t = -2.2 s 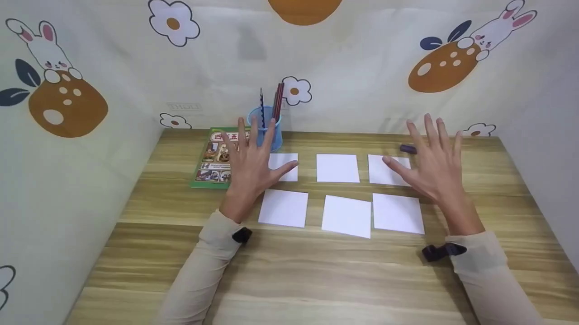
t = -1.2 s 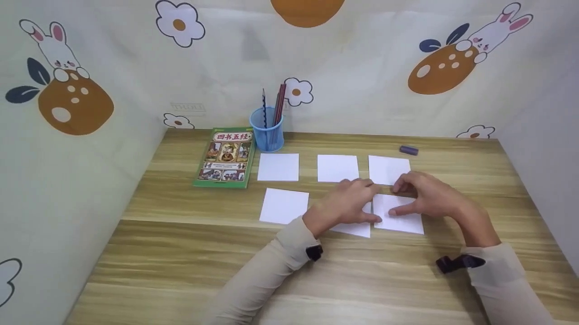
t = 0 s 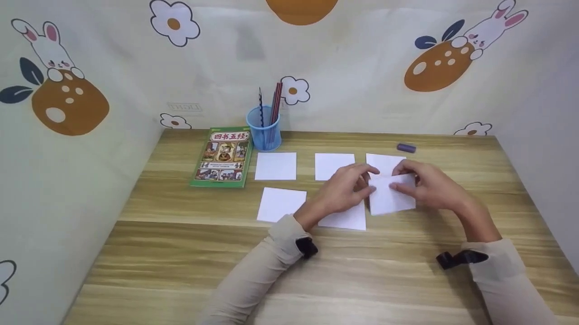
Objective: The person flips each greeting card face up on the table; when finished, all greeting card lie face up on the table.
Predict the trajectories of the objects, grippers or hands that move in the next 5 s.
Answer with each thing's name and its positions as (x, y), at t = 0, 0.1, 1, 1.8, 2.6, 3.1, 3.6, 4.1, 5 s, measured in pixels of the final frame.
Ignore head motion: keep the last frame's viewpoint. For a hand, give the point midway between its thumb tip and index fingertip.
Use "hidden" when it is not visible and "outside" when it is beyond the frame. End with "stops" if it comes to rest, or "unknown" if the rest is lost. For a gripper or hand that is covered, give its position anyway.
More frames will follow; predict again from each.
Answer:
sunflower greeting card: (392, 194) (389, 183) (390, 183) (395, 208) stops
pink carnation greeting card: (344, 213) (344, 213) (344, 213) (344, 213) (341, 211) (339, 211) (339, 209) (337, 208) (334, 172)
left hand: (373, 181) (368, 173) (366, 177) (349, 190) (327, 213) (328, 213) (329, 211) (327, 204) (331, 168)
right hand: (388, 185) (390, 177) (383, 171) (379, 196) (341, 205) (340, 208) (339, 210) (338, 198) (339, 170)

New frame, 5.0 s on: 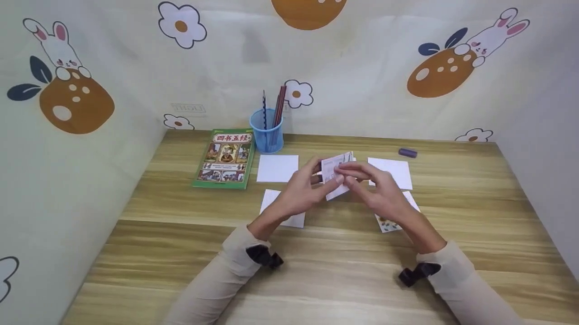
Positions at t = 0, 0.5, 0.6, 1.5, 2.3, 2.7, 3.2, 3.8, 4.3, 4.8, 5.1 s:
pink carnation greeting card: (337, 175) (333, 180) (334, 175) (332, 174) (339, 201) (340, 207) stops
blossom branch greeting card: (282, 209) (282, 209) (282, 209) (282, 209) (282, 209) (282, 209) (282, 209) (284, 209) (282, 210) (291, 185) (301, 177)
left hand: (333, 171) (318, 169) (315, 164) (318, 167) (318, 188) (321, 207) (320, 209) (294, 212) (293, 210) (291, 179) (292, 174)
right hand: (341, 173) (348, 170) (350, 171) (344, 188) (347, 194) (347, 200) (348, 199) (329, 198) (299, 204) (300, 184) (300, 176)

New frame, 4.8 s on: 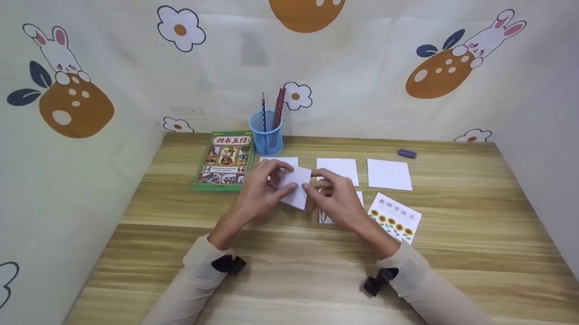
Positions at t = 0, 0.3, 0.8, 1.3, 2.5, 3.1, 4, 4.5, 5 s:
blossom branch greeting card: (291, 187) (301, 179) (303, 177) (302, 169) (286, 201) (283, 206) stops
left hand: (291, 181) (292, 176) (282, 171) (288, 171) (274, 191) (269, 198) (285, 194) (350, 186) (374, 184)
right hand: (300, 186) (299, 178) (314, 175) (310, 181) (297, 203) (294, 211) (318, 194) (385, 169) (401, 175)

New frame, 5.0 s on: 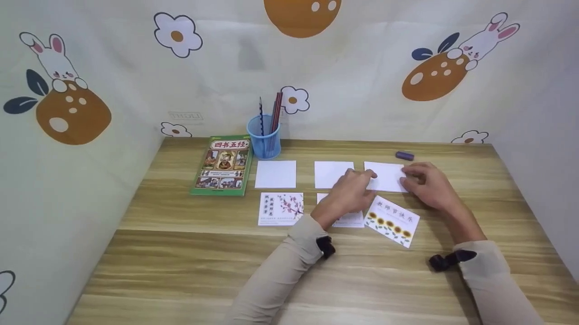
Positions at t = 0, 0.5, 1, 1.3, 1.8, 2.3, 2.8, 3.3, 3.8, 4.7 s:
calligraphy card reading 桃李满天下: (385, 177) (403, 178) (399, 161) (390, 162) (383, 170) (376, 164) (384, 171) (388, 173) stops
left hand: (372, 187) (383, 179) (372, 168) (364, 166) (363, 161) (360, 164) (369, 180) (372, 192) (371, 187) (319, 176)
right hand: (399, 177) (386, 183) (386, 170) (379, 177) (393, 169) (390, 169) (392, 173) (394, 178) (393, 177) (338, 181)

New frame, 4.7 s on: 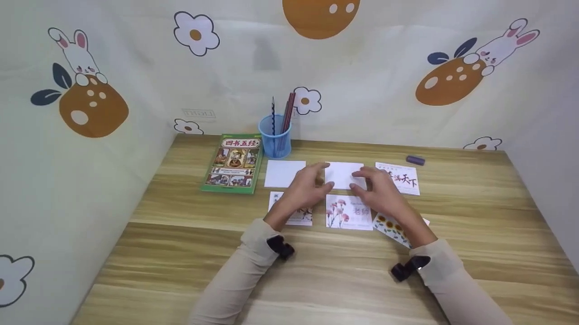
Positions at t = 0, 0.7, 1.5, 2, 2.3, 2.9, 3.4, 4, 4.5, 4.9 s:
calligraphy card reading 老师您辛苦了: (345, 176) (345, 176) (348, 168) (344, 163) (346, 165) (349, 169) (344, 171) stops
left hand: (328, 177) (330, 181) (324, 173) (319, 167) (322, 172) (321, 176) (323, 178) (326, 186) (328, 186) (300, 177)
right hand: (348, 183) (351, 187) (362, 164) (360, 165) (362, 164) (363, 169) (353, 182) (353, 186) (353, 185) (340, 182)

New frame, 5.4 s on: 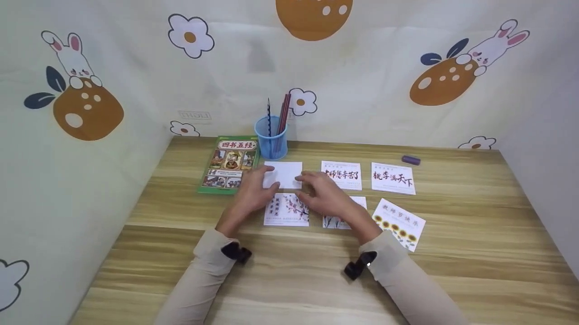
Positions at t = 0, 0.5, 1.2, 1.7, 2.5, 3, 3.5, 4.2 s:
calligraphy card reading 师恩难忘: (282, 175) (283, 170) (293, 171) (291, 168) (290, 161) (288, 183) (296, 174) (293, 169)
left hand: (273, 179) (268, 169) (283, 164) (291, 172) (274, 163) (276, 178) (290, 179) (276, 180)
right hand: (293, 190) (291, 190) (293, 168) (299, 165) (303, 168) (288, 178) (302, 175) (298, 182)

